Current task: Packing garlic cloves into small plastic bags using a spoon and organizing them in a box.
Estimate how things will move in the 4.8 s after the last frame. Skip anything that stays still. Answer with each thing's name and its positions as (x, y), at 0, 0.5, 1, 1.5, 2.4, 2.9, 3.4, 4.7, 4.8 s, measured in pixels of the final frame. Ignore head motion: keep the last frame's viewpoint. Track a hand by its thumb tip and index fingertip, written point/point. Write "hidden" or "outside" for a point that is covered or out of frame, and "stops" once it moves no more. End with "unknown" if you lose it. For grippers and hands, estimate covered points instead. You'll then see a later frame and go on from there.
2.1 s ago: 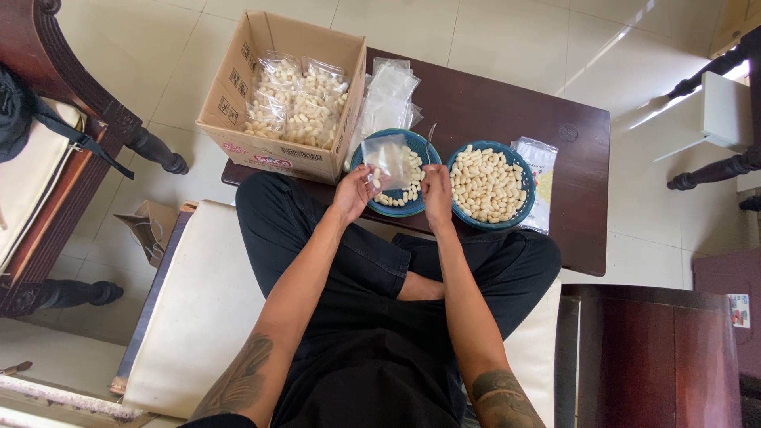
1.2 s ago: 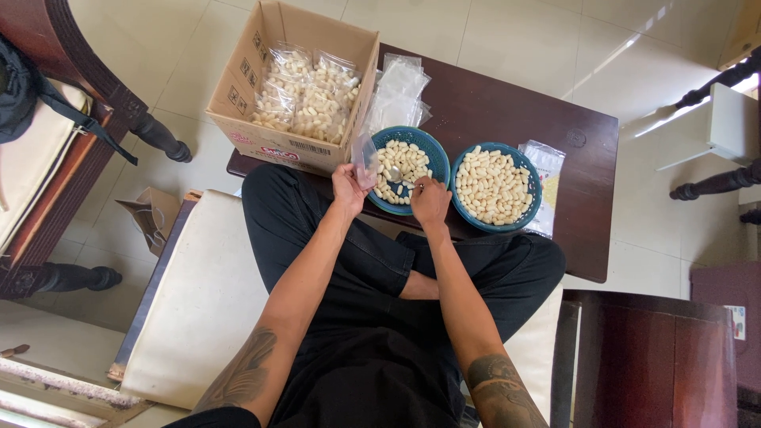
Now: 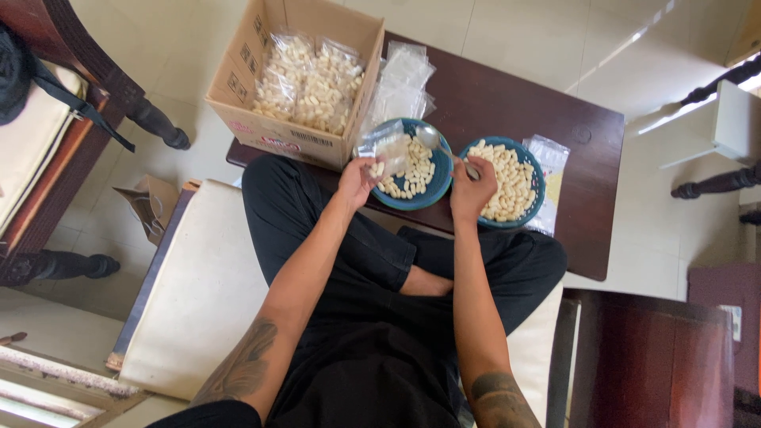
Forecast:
metal spoon: (442, 147) (422, 185) (416, 193) (445, 175) (436, 161) (414, 185) (425, 176) stops
right hand: (459, 159)/(470, 157) (441, 183)/(435, 189) (441, 188)/(430, 191) (477, 184)/(464, 183) (458, 164)/(449, 165) (430, 181)/(421, 183) (455, 179)/(444, 179) stops

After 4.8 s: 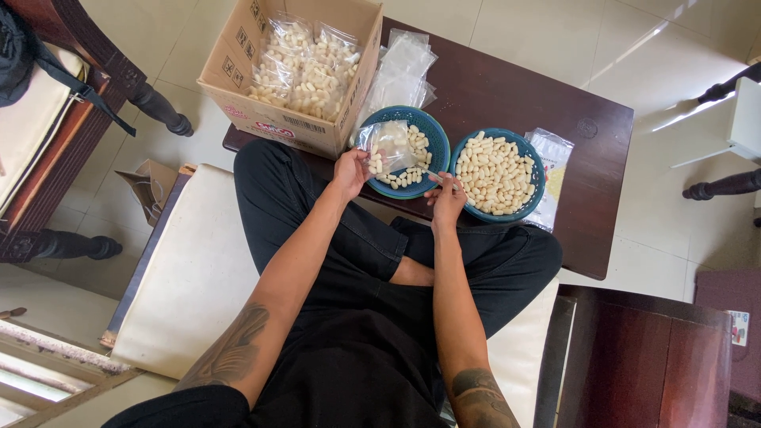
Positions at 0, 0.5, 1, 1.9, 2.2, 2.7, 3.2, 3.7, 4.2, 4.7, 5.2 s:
small clear plastic bag of garlic cloves: (386, 147) (376, 141) (371, 144) (377, 146) (380, 144) (383, 147) (375, 146) (369, 144) (364, 145) (377, 145) (380, 147)
metal spoon: (424, 171) (423, 172) (406, 179) (409, 180) (428, 171) (429, 153) (424, 171) (408, 173) (419, 165) (434, 143) (397, 151)
left hand: (366, 150)/(365, 150) (366, 146)/(367, 147) (359, 141)/(364, 145) (357, 140)/(367, 146) (361, 140)/(366, 145) (369, 143)/(374, 145) (366, 142)/(373, 141) (357, 134)/(365, 143) (353, 107)/(364, 137) (360, 118)/(354, 149) (373, 129)/(379, 139)
right hand: (450, 174)/(439, 173) (445, 175)/(437, 175) (433, 177)/(422, 178) (431, 179)/(420, 180) (455, 177)/(444, 175) (457, 160)/(445, 160) (445, 172)/(438, 172) (437, 171)/(427, 173) (450, 170)/(440, 170) (469, 150)/(458, 151) (417, 150)/(411, 151)

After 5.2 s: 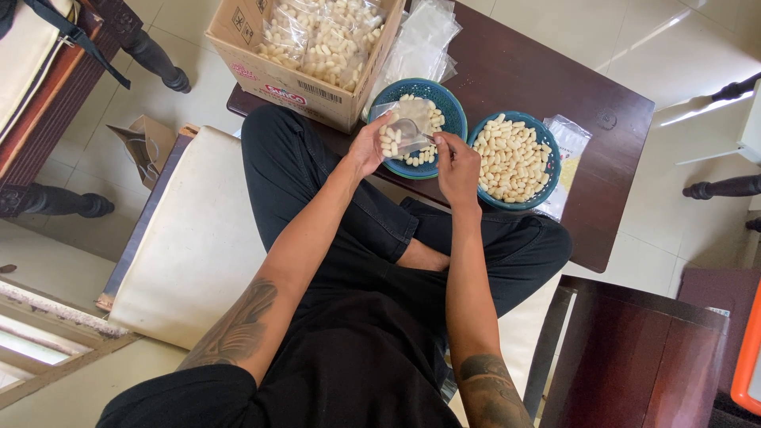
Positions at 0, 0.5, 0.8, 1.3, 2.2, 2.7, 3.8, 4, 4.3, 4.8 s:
metal spoon: (420, 134) (449, 136) (419, 157) (441, 149) (456, 127) (442, 136) (425, 159) (426, 159) (444, 154) (460, 132)
left hand: (395, 107)/(400, 118) (387, 106)/(387, 115) (373, 107)/(381, 119) (374, 108)/(391, 110) (379, 110)/(390, 116) (390, 115)/(398, 121) (367, 116)/(375, 129) (367, 114)/(376, 126) (369, 113)/(377, 127) (370, 108)/(383, 124)
right hand: (442, 136)/(434, 135) (470, 143)/(461, 143) (441, 154)/(432, 157) (471, 155)/(461, 155) (492, 133)/(480, 134) (468, 133)/(456, 134) (452, 156)/(442, 159) (454, 157)/(443, 158) (473, 159)/(463, 158) (489, 138)/(477, 137)

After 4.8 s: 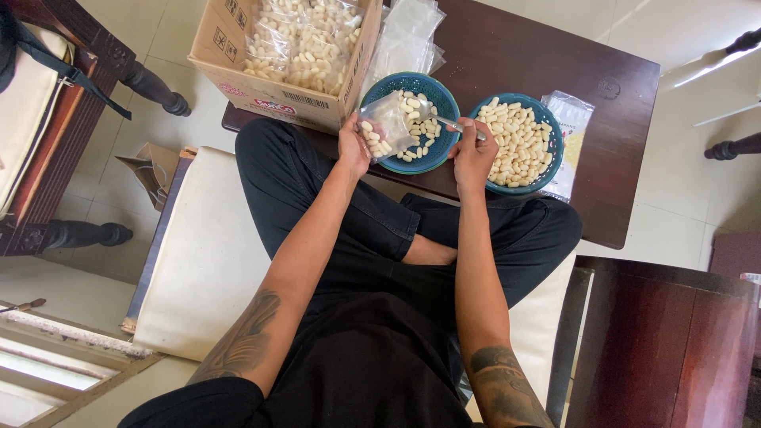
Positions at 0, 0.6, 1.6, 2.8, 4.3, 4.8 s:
metal spoon: (441, 119) (448, 114) (429, 146) (428, 145) (418, 119) (418, 150)
left hand: (353, 107)/(368, 121) (372, 121)/(378, 120) (350, 113)/(361, 120) (360, 114)/(364, 119) (372, 115)/(377, 122) (368, 114)/(371, 119)
right hand: (471, 121)/(460, 122) (474, 121)/(463, 116) (461, 145)/(449, 147) (450, 144)/(441, 146) (436, 121)/(429, 120) (438, 149)/(431, 150)

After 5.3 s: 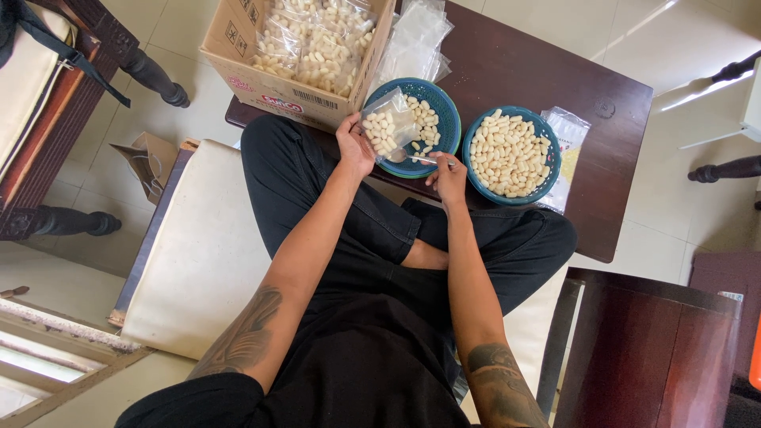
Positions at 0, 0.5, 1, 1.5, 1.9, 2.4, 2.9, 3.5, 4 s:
metal spoon: (414, 157) (417, 156) (425, 149) (458, 132) (435, 129) (441, 138) (412, 158) (436, 149) (462, 124)
left hand: (357, 112)/(366, 117) (354, 114)/(364, 119) (353, 114)/(362, 120) (357, 111)/(368, 119) (368, 109)/(374, 117) (374, 117)/(374, 115) (370, 120)/(375, 118) (378, 126)/(378, 116) (385, 127)/(379, 111)
right hand: (440, 153)/(430, 155) (436, 153)/(429, 154) (453, 149)/(443, 151) (490, 135)/(478, 137) (459, 127)/(449, 128) (458, 141)/(452, 140) (434, 153)/(424, 157) (465, 149)/(455, 151) (499, 130)/(486, 131)

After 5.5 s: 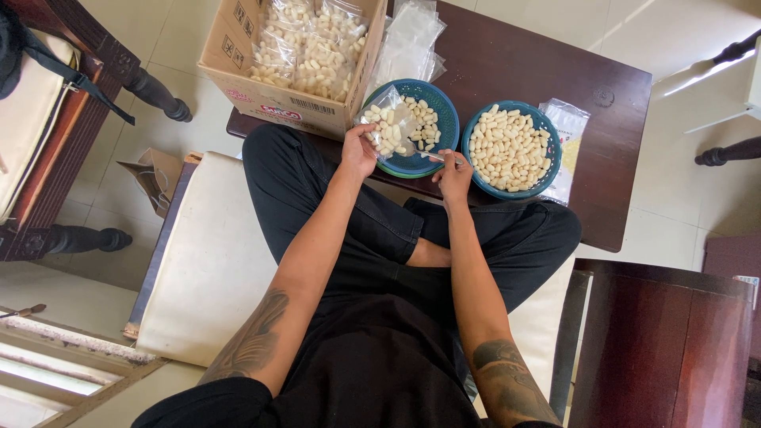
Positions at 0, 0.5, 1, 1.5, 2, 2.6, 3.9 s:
metal spoon: (421, 152) (456, 123) (455, 110) (411, 145) (418, 145) (417, 146) (426, 146)
left hand: (375, 123)/(375, 120) (375, 118)/(381, 116) (373, 116)/(380, 114) (366, 112)/(374, 114) (359, 121)/(370, 115) (359, 122)/(371, 115) (367, 118)/(374, 115)
right hand: (450, 150)/(439, 152) (490, 127)/(478, 129) (483, 122)/(472, 118) (431, 140)/(424, 145) (447, 140)/(437, 143) (445, 142)/(436, 145) (445, 146)/(441, 148)

